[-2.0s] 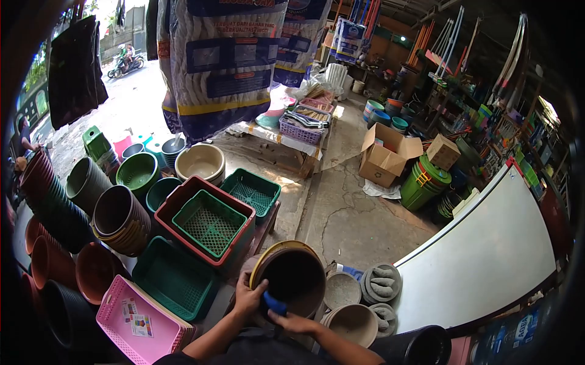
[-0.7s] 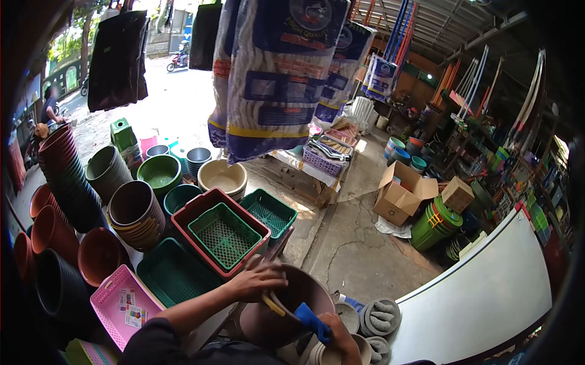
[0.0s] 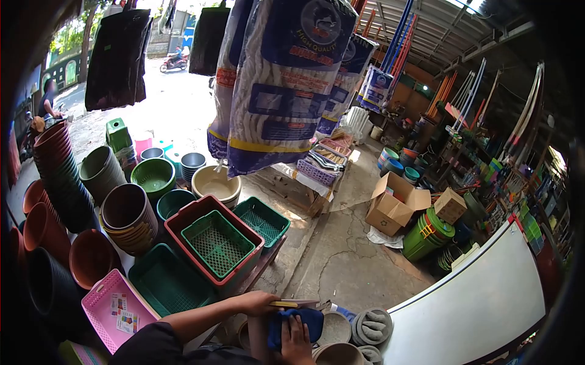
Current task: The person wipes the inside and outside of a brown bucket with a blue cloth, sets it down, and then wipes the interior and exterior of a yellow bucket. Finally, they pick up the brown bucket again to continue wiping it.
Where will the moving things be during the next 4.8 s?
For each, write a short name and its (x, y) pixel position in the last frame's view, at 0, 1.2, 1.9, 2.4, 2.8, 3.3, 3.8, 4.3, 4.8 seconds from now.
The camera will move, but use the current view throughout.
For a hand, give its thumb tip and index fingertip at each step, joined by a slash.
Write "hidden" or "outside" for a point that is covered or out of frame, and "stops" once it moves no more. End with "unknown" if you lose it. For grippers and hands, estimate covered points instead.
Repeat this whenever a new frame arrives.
blue cloth: (297, 324) (301, 285) (315, 285) (324, 285) (334, 294) (337, 301) (309, 300) (254, 285) (221, 283)
brown bucket with yellow handle: (279, 328) (304, 290) (310, 291) (294, 305) (288, 313) (275, 302) (240, 277) (128, 200) (115, 200)
left hand: (278, 310)/(277, 306) (273, 283)/(281, 288) (264, 281)/(271, 278) (281, 304)/(280, 293) (258, 307)/(256, 298) (240, 297)/(246, 289) (205, 284)/(203, 273) (121, 225)/(114, 214) (116, 214)/(117, 206)
right hand: (278, 339)/(288, 322) (273, 312)/(277, 283) (354, 300)/(339, 289) (296, 295)/(304, 277) (340, 294)/(330, 297) (329, 318)/(332, 302) (333, 308)/(313, 294) (273, 284)/(264, 287) (235, 276)/(230, 282)

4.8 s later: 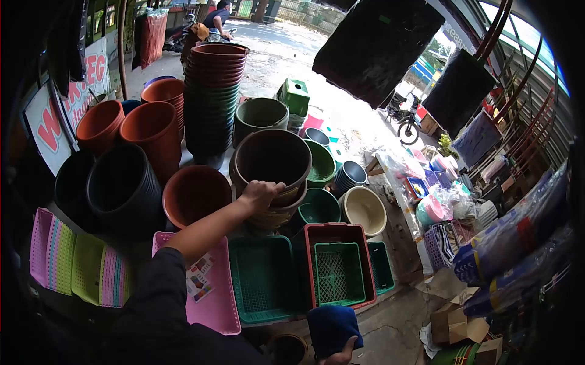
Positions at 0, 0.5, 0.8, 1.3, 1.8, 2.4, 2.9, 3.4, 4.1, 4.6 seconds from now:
blue cloth: (333, 329) (331, 328) (331, 333) (341, 364) outside outside outside (284, 364) outside outside
brown bucket with yellow handle: (271, 171) (274, 185) (274, 184) (278, 181) stops
brown bucket with yellow handle: (287, 349) (287, 349) (287, 349) (287, 349) (287, 349) (289, 351) (288, 351) (289, 350) (291, 352) (304, 363)
left hand: (272, 195)/(279, 188) (271, 219)/(273, 206) (271, 223)/(272, 207) (315, 285)/(323, 276) (280, 359)/(283, 354) (277, 340)/(279, 332) (277, 339)/(275, 332) (279, 339)/(276, 334) (278, 340)/(277, 335) (293, 351)/(298, 344)
right hand: (354, 336)/(339, 331) (342, 340)/(339, 334) (348, 344)/(342, 335) outside/(352, 362) outside outside outside outside outside outside

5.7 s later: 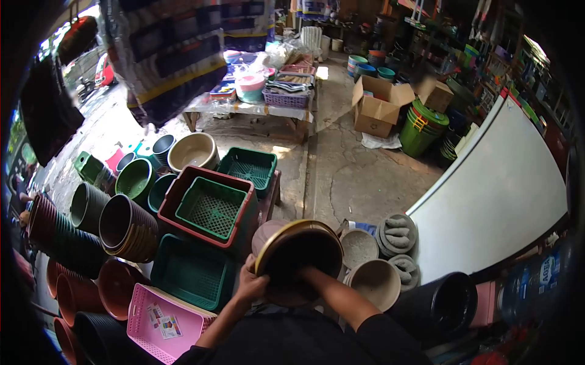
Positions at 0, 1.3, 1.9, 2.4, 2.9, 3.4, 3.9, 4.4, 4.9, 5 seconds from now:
blue cloth: hidden hidden hidden (269, 267) (272, 269) (242, 240) (281, 274) (309, 246) (300, 260) (296, 253)
brown bucket with yellow handle: (297, 262) (285, 232) (275, 228) (273, 233) (267, 230) (283, 230) (283, 238) (292, 253) (312, 243) (314, 241)
left hand: (266, 275)/(269, 264) (255, 254)/(251, 245) (247, 252)/(243, 239) (247, 243)/(243, 241) (228, 238)/(234, 239) (237, 246)/(251, 249) (254, 254)/(242, 245) (264, 271)/(265, 262) (276, 244)/(278, 249) (274, 239)/(278, 242)
right hand: (289, 282)/(289, 278) (286, 259)/(289, 258) (275, 260)/(284, 260) (272, 275)/(273, 265) (284, 280)/(287, 277) (252, 260)/(245, 231) (299, 280)/(289, 273) (325, 254)/(317, 246) (304, 290)/(293, 258) (299, 278)/(287, 252)

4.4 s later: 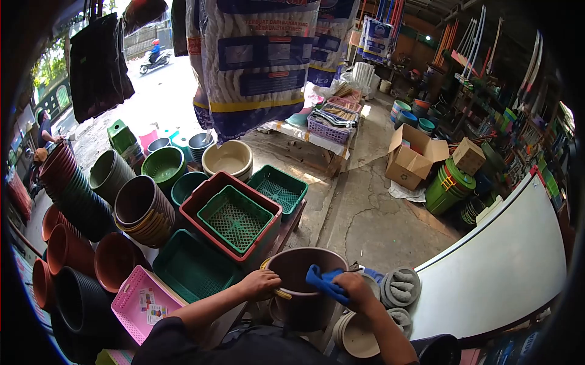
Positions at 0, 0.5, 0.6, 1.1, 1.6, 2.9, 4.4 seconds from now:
blue cloth: (325, 283) (313, 294) (311, 286) (354, 244) (372, 270) (345, 250) (339, 298)
brown bucket with yellow handle: (305, 285) (327, 280) (330, 279) (327, 289) (335, 232) (313, 280) (254, 246)
left hand: (274, 294)/(277, 287) (295, 274)/(294, 278) (294, 269)/(296, 272) (282, 262)/(290, 262) (276, 232)/(295, 232) (290, 279)/(296, 271) (203, 261)/(216, 254)
right hand: (337, 294)/(333, 285) (308, 322)/(307, 291) (306, 309)/(303, 284) (357, 250)/(344, 248) (357, 278)/(361, 264) (322, 267)/(326, 247) (376, 288)/(354, 276)

